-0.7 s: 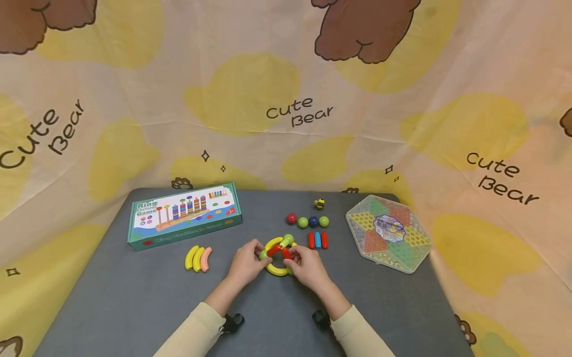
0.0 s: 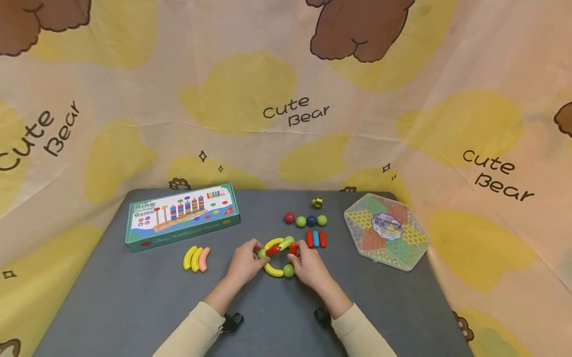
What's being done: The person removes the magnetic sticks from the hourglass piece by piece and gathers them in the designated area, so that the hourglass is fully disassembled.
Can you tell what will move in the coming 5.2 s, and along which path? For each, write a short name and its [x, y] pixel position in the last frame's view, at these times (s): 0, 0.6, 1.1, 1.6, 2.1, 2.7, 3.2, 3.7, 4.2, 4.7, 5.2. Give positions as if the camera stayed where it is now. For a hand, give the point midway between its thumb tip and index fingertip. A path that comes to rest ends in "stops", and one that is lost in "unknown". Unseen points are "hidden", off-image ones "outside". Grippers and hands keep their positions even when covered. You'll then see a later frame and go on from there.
short red magnetic stick: [293, 249] [311, 235] [330, 233] [329, 237] stops
short light green magnetic stick: [284, 245] [283, 246] [285, 247] [286, 249] [285, 249] [286, 249] [286, 252] [289, 243] [300, 235] [331, 229] [336, 235]
short red magnetic stick: [273, 251] [271, 247] [272, 245] [274, 245] [274, 245] [275, 243] [276, 243] [275, 242] [277, 241] [278, 238] [282, 243]
green magnetic ball: [262, 254] [262, 248] [265, 244] [268, 243] [268, 243] [270, 241] [271, 240] [271, 240] [274, 238] [280, 234] [289, 241]
green magnetic ball: [289, 241] [291, 244] [294, 249] [296, 253] [296, 253] [296, 254] [296, 255] [296, 257] [296, 258] [289, 261] [281, 270]
green magnetic ball: [289, 271] [282, 272] [276, 273] [272, 272] [271, 272] [270, 270] [269, 270] [268, 270] [267, 266] [260, 256] [260, 250]
curved yellow magnetic stick: hidden [294, 260] [291, 265] [288, 269] [288, 270] [287, 270] [284, 273] [285, 272] [282, 271] [275, 267] [268, 268]
curved yellow magnetic stick: [273, 272] [268, 268] [264, 264] [263, 258] [263, 257] [264, 254] [263, 253] [263, 253] [264, 248] [266, 240] [272, 240]
curved yellow magnetic stick: [273, 242] [276, 240] [281, 241] [285, 243] [284, 242] [286, 242] [284, 241] [282, 241] [289, 244] [291, 246] [292, 256]
right hand: [287, 254] [307, 239] [327, 236] [328, 241] [328, 240] [304, 242] [282, 255] [285, 250] [294, 239] [327, 232] [333, 240]

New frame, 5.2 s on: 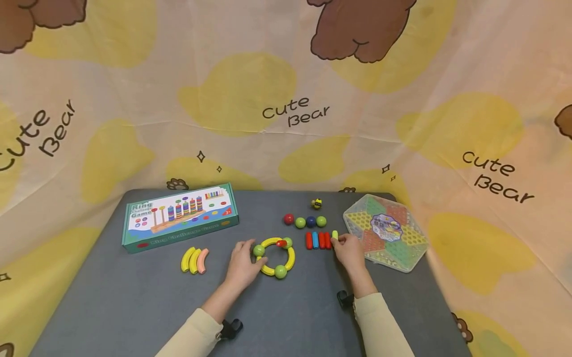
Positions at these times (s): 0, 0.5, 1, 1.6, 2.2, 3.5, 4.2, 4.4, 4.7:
short red magnetic stick: [282, 244] [285, 248] [285, 248] [286, 244] [290, 242] [340, 235] stops
green magnetic ball: [288, 242] [292, 249] [293, 251] hidden hidden [290, 265] [288, 266] stops
green magnetic ball: [281, 272] [275, 275] [272, 273] [266, 274] [265, 274] [260, 266] stops
green magnetic ball: [259, 251] [263, 248] [264, 244] [265, 243] [265, 243] [274, 241] [275, 240] stops
curved yellow magnetic stick: [267, 270] [264, 266] [261, 258] [258, 256] [257, 256] [261, 249] stops
curved yellow magnetic stick: [271, 241] [277, 242] [279, 241] [277, 243] [279, 244] [287, 249] [288, 250] stops
curved yellow magnetic stick: [291, 258] [291, 266] [288, 267] [282, 273] [281, 273] [276, 275] stops
right hand: [332, 241] [332, 238] [290, 248] [281, 250] [284, 247] [337, 240] [335, 242] [335, 241] [313, 243]

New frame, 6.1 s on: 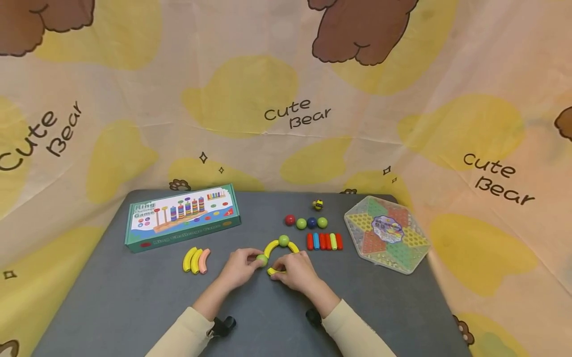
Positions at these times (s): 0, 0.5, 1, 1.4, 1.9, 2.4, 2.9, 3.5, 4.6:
green magnetic ball: [262, 260] [269, 227] [278, 216] stops
curved yellow magnetic stick: [271, 246] [270, 247] [270, 247] [270, 247] [270, 247] [270, 247] [273, 244] [268, 246] [245, 244]
left hand: [261, 257] [266, 225] [275, 215] [278, 214] [278, 215] [274, 232] [275, 244] [269, 247] [246, 246]
right hand: [268, 275] [268, 275] [268, 275] [269, 275] [268, 275] [277, 253] [279, 243] stops

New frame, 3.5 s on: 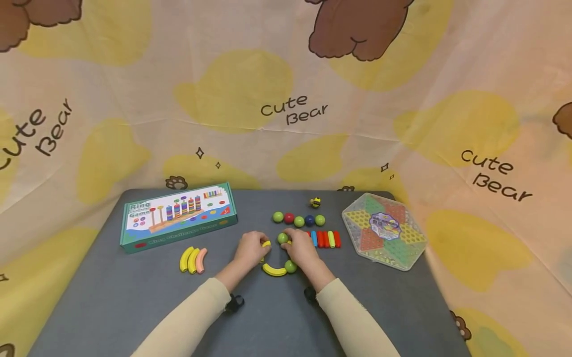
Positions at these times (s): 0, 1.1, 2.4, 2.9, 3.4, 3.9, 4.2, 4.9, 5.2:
green magnetic ball: [282, 238] [281, 238] [282, 238] [282, 239] [280, 239] [279, 241] [276, 240] [262, 214] [264, 216]
curved yellow magnetic stick: [265, 245] [242, 243] [208, 259] stops
left hand: [266, 245] [243, 245] [210, 260] [213, 254] [255, 243] [279, 241] [277, 240] [262, 214] [264, 215]

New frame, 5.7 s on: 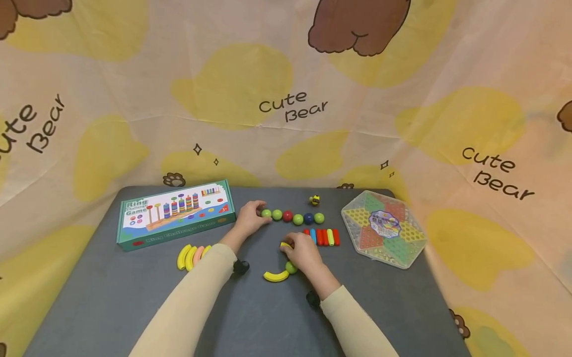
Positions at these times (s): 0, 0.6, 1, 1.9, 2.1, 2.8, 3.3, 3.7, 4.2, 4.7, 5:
green magnetic ball: [291, 267] [294, 262] [296, 258] [284, 254] stops
curved yellow magnetic stick: [285, 245] [289, 250] [283, 249] [273, 258] [269, 257] [266, 261] [243, 251] [217, 252] [212, 257] stops
curved yellow magnetic stick: [275, 277] [276, 276] [286, 279] [296, 274] [295, 275] [294, 274] [294, 273] [294, 273] [294, 273] [294, 268] [294, 267]
left hand: [265, 210] [283, 249] [279, 251] [270, 261] [265, 261] [268, 262] [244, 254] [218, 254] [214, 259] [262, 249] [282, 251]
right hand: [278, 245] [287, 271] [289, 261] [278, 255] [278, 255] [277, 253] [276, 253] [276, 253] [276, 253] [283, 253] [287, 260]

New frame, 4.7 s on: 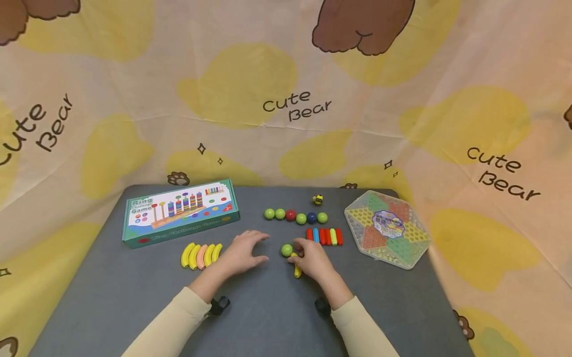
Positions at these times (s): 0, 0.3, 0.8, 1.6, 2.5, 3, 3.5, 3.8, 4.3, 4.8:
green magnetic ball: [287, 250] [286, 250] [286, 251] [258, 216] stops
curved yellow magnetic stick: [297, 267] [297, 266] [298, 266] [297, 266] [288, 261] [286, 259] [287, 262] [282, 260] [269, 256] [270, 264]
left hand: [265, 248] [286, 250] [283, 250] [255, 215] [261, 233] [276, 263] [288, 265] [284, 263] [263, 259] [270, 268]
right hand: [286, 252] [290, 259] [290, 260] [288, 261] [288, 260] [296, 258] stops

